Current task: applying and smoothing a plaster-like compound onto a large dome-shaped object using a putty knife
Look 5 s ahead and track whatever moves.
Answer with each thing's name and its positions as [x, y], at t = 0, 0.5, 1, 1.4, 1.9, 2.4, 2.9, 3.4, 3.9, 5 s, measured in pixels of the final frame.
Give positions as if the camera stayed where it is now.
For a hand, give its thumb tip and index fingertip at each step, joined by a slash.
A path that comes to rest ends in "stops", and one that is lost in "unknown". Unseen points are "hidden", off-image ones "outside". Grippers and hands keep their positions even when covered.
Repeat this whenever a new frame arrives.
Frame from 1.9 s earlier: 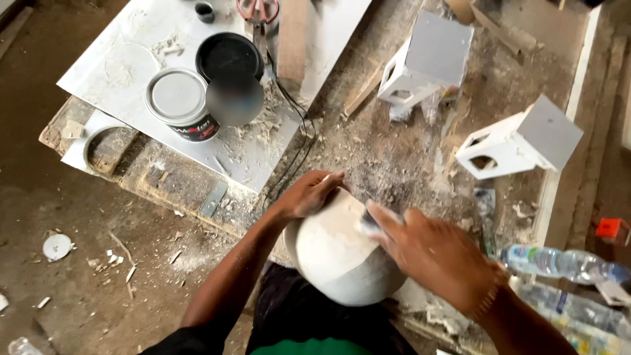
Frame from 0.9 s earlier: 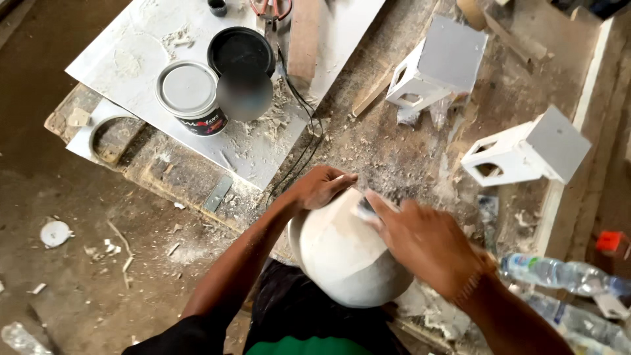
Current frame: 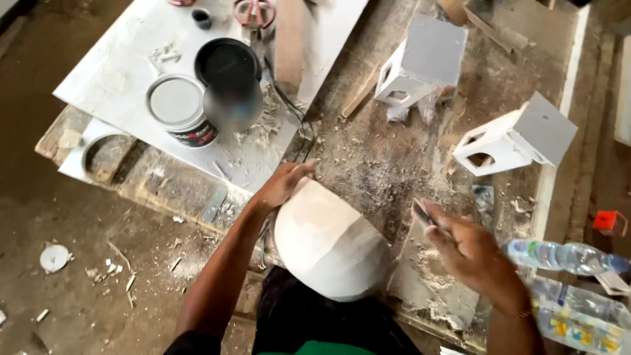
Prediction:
plaster-coated dome with wooden base: [331, 240] [333, 241] [337, 245] [338, 248] [335, 247] [340, 253] stops
putty knife with plaster-smeared handle: [430, 219] [405, 300] [431, 343] [443, 343] [434, 334] [446, 307] [442, 322] [448, 323] [462, 324] [491, 295]
left hand: [313, 163]/[310, 190] [332, 192]/[327, 215] [329, 196]/[327, 218] [329, 197]/[325, 220] [325, 196]/[323, 217] [331, 204]/[327, 223] [329, 205]/[327, 224] [326, 206]/[324, 225] [328, 205]/[327, 222] [325, 208]/[322, 228]
right hand: [430, 234]/[423, 205] [394, 305]/[399, 277] [438, 345]/[435, 341] [448, 345]/[435, 345] [439, 337]/[427, 337] [452, 316]/[451, 310] [446, 331]/[432, 339] [458, 333]/[451, 331] [469, 335]/[477, 336] [506, 300]/[504, 304]

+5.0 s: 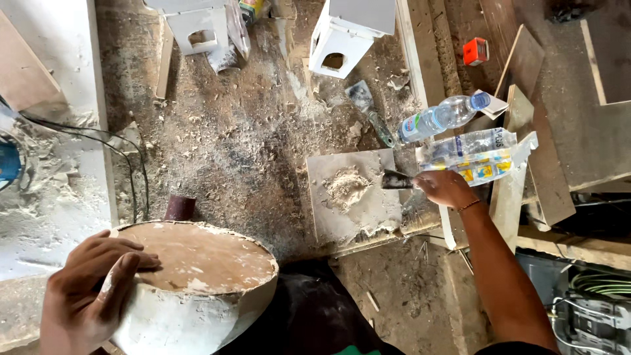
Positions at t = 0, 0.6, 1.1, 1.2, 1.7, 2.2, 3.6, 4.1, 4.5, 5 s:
plaster-coated dome with wooden base: [192, 286] [186, 285] [200, 284] [201, 284] [194, 281] [192, 281] [189, 283] [193, 281] [188, 259] [185, 240]
putty knife with plaster-smeared handle: [404, 181] [386, 181] [374, 164] [371, 164] [385, 180] [336, 181] [374, 202] [390, 225] [350, 219] [370, 219]
left hand: [134, 254]/[159, 270] [126, 256]/[151, 272] [148, 247]/[170, 266] [149, 245]/[168, 268] [139, 245]/[162, 259] [134, 241]/[158, 258] [131, 240]/[155, 255] [131, 239]/[152, 255] [111, 230]/[139, 243] [90, 184]/[112, 204]
right hand: [416, 180]/[418, 181] [398, 175]/[396, 174] [385, 157]/[387, 161] [382, 157]/[380, 158] [415, 195]/[389, 177] [361, 190]/[346, 188] [393, 217]/[384, 204] [407, 235]/[398, 245] [358, 237]/[346, 246] [379, 240]/[378, 223]

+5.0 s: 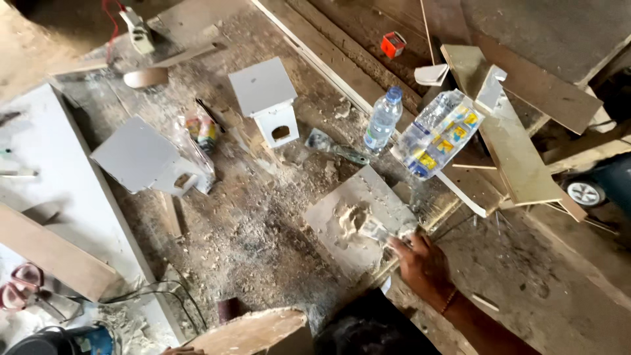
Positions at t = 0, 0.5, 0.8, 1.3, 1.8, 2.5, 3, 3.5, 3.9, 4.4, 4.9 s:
plaster-coated dome with wooden base: [251, 335] [256, 335] [260, 335] [246, 330] [243, 331] [241, 337] [243, 335] [240, 339] [240, 339] [247, 323] [248, 321]
putty knife with plaster-smeared handle: [384, 236] [407, 237] [402, 221] [296, 256] [281, 274] [288, 275] [253, 285] [294, 273] [296, 277] [281, 283] [282, 305]
right hand: [402, 249]/[391, 235] [419, 250]/[407, 249] [432, 270]/[408, 240] [328, 270]/[308, 256] [318, 277]/[291, 270] [321, 282]/[298, 268] [298, 285]/[263, 280] [325, 283]/[302, 266] [331, 284]/[303, 271] [318, 307]/[297, 281] [318, 329]/[292, 304]

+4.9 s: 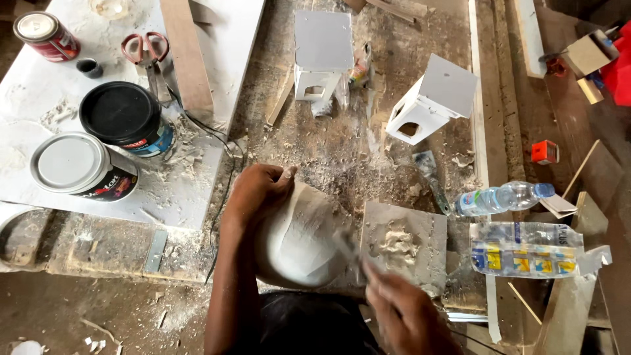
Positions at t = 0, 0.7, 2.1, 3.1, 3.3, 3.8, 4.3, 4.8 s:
plaster-coated dome with wooden base: [303, 237] [300, 241] [297, 248] [277, 253] [282, 253] [283, 249] [280, 251] [286, 248]
putty knife with plaster-smeared handle: [350, 252] [360, 251] [345, 248] [356, 249] [329, 244] [340, 238] [358, 251] [345, 246]
left hand: [296, 171]/[272, 193] [292, 174]/[271, 198] [287, 179]/[261, 201] [263, 184]/[246, 207] [269, 183]/[257, 205] [277, 175]/[249, 199] [274, 175]/[243, 197] [283, 172]/[254, 193]
right hand: [366, 296]/[358, 259] [370, 283]/[365, 247] [368, 293]/[354, 255] [379, 276]/[362, 240] [359, 275]/[346, 240] [372, 265]/[351, 233] [382, 279]/[366, 245] [374, 275]/[357, 243]

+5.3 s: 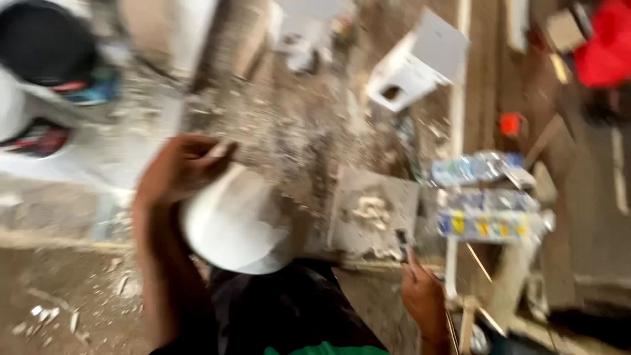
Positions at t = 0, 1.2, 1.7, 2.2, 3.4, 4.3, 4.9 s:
plaster-coated dome with wooden base: [245, 221] [262, 222] [275, 213] [271, 215] [256, 214] [258, 206] [266, 215]
putty knife with plaster-smeared handle: [403, 247] [411, 258] [339, 192] [316, 180] [334, 214] [324, 199] [314, 188]
left hand: [237, 147]/[212, 169] [257, 154]/[237, 177] [272, 137]/[261, 168] [265, 153]/[261, 166] [243, 138]/[220, 147] [248, 132]/[232, 156] [256, 140]/[239, 161]
right hand: [405, 267]/[407, 243] [415, 266]/[402, 261] [355, 222]/[350, 195] [351, 200]/[326, 181] [351, 237]/[340, 213] [346, 230]/[334, 202] [349, 214]/[312, 188]

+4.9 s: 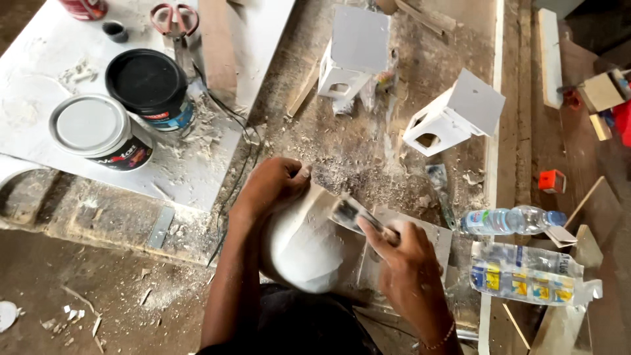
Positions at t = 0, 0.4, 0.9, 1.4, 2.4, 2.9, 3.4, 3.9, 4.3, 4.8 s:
plaster-coated dome with wooden base: [310, 240] [307, 238] [301, 234] [303, 236] [297, 235] [298, 235] [304, 233] [305, 235] [313, 243] [304, 236]
putty knife with plaster-smeared handle: [360, 219] [381, 227] [375, 245] [377, 243] [401, 318] [423, 299] [394, 250] [364, 226] [381, 230] [370, 240]
left hand: [308, 169]/[291, 187] [305, 166]/[284, 182] [292, 161]/[270, 174] [297, 165]/[277, 181] [290, 166]/[274, 186] [290, 165]/[271, 183] [299, 162]/[275, 177] [300, 164]/[277, 179] [316, 175]/[299, 195] [303, 165]/[288, 188]
right hand: [391, 247]/[359, 219] [396, 259]/[384, 227] [395, 270]/[380, 242] [398, 270]/[386, 241] [411, 321]/[399, 312] [423, 310]/[415, 315] [401, 273]/[398, 257] [382, 259]/[379, 234] [395, 262]/[390, 233] [390, 272]/[380, 244]

